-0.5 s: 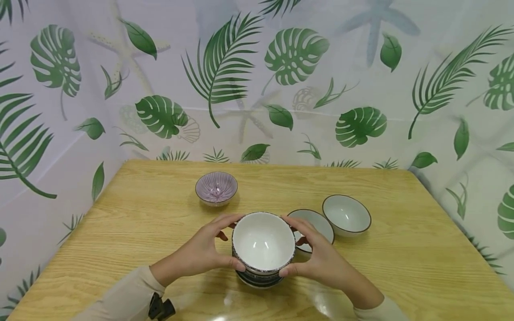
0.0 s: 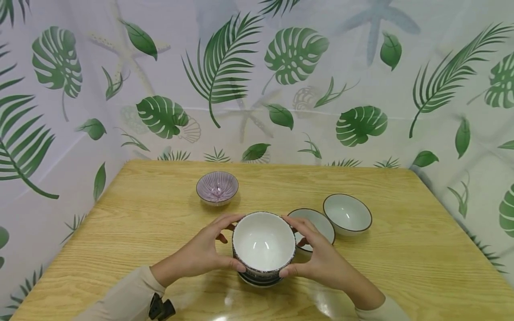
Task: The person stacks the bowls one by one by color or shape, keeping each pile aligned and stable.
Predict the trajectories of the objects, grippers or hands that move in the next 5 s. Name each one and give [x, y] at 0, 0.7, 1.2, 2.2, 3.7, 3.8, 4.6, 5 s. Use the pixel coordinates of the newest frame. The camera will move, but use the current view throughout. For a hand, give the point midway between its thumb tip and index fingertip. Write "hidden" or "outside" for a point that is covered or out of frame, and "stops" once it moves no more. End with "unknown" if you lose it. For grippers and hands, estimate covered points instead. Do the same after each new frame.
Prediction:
pale bowl with brown rim: [312, 227] [312, 227] [312, 227] [312, 227] [307, 227] [308, 222] [307, 194] [297, 190]
left hand: [257, 235] [257, 234] [256, 232] [259, 189] [269, 180] [267, 178] [268, 176] [271, 175]
right hand: [286, 235] [286, 235] [288, 234] [332, 218] [328, 229] [327, 226] [324, 200] [316, 196]

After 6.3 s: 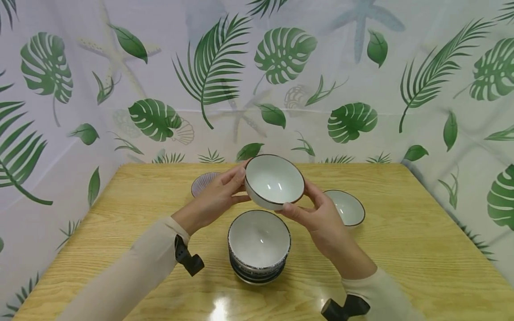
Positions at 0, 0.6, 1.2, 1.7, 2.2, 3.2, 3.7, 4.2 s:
pale bowl with brown rim: [274, 182] [273, 183] [268, 197] [266, 210] [262, 227] [259, 235] stops
left hand: [259, 164] [258, 175] [256, 188] [256, 203] [253, 218] [251, 226] stops
right hand: [292, 186] [296, 184] [294, 195] [288, 207] [285, 223] [282, 229] stops

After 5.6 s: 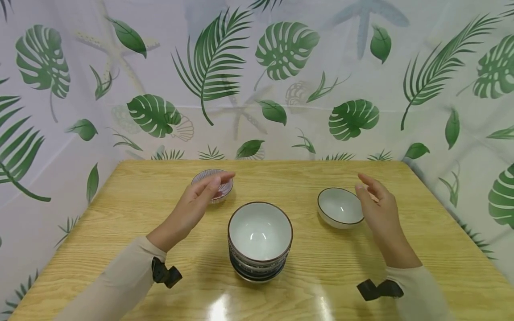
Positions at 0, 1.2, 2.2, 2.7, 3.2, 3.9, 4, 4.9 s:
pale bowl with brown rim: [341, 208] [341, 208] [339, 196] [324, 181] [306, 178] [288, 177] [285, 178] [278, 186]
left hand: [239, 175] [251, 170] [250, 175] [252, 174] [254, 172] [258, 163] [259, 165] [269, 181]
right hand: [357, 176] [358, 207] [355, 193] [340, 176] [326, 171] [311, 170] [308, 171] [304, 182]

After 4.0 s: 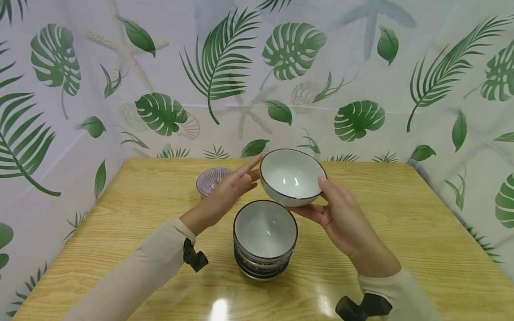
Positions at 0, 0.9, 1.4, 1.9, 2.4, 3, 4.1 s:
pale bowl with brown rim: [292, 177] [286, 184] [286, 188] [282, 199] [279, 206] [270, 217] [266, 225]
left hand: [266, 164] [275, 180] [274, 184] [270, 193] [268, 197] [261, 210] [258, 217]
right hand: [314, 170] [311, 181] [304, 186] [300, 194] [298, 202] [290, 212] [285, 219]

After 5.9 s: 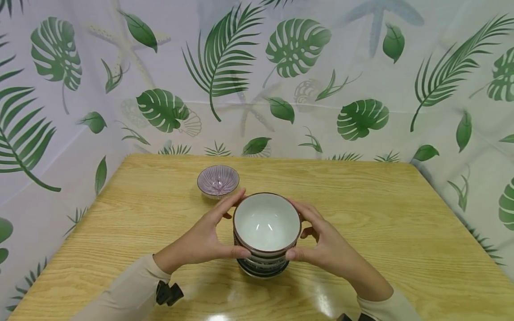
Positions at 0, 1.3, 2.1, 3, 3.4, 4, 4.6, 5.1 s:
purple striped bowl: [218, 181] [218, 181] [219, 181] [218, 182] [218, 181] [226, 177] [250, 176] [267, 178]
left hand: [258, 212] [219, 156] [210, 175] [219, 181] [218, 181] [225, 176] [246, 172] [258, 172]
right hand: [290, 218] [324, 175] [309, 180] [307, 187] [307, 189] [308, 191] [304, 191] [305, 176]

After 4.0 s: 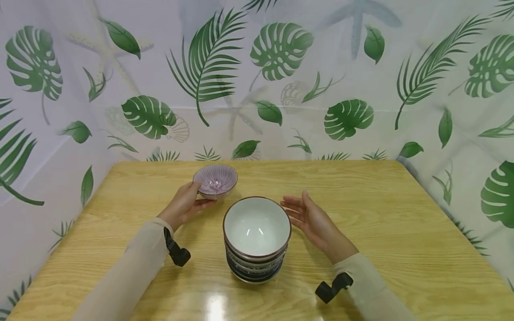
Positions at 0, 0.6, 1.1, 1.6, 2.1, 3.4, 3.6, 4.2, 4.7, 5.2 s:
purple striped bowl: [215, 181] [238, 179] [255, 180] [262, 178] [271, 172] [275, 169] [273, 172] [267, 189] [263, 203] [257, 217]
left hand: [215, 180] [236, 176] [247, 175] [251, 169] [254, 159] [258, 167] [254, 172] [249, 184] [246, 197] [243, 211]
right hand: [298, 192] [293, 192] [294, 177] [285, 183] [291, 176] [298, 172] [297, 177] [295, 188] [289, 200] [285, 212]

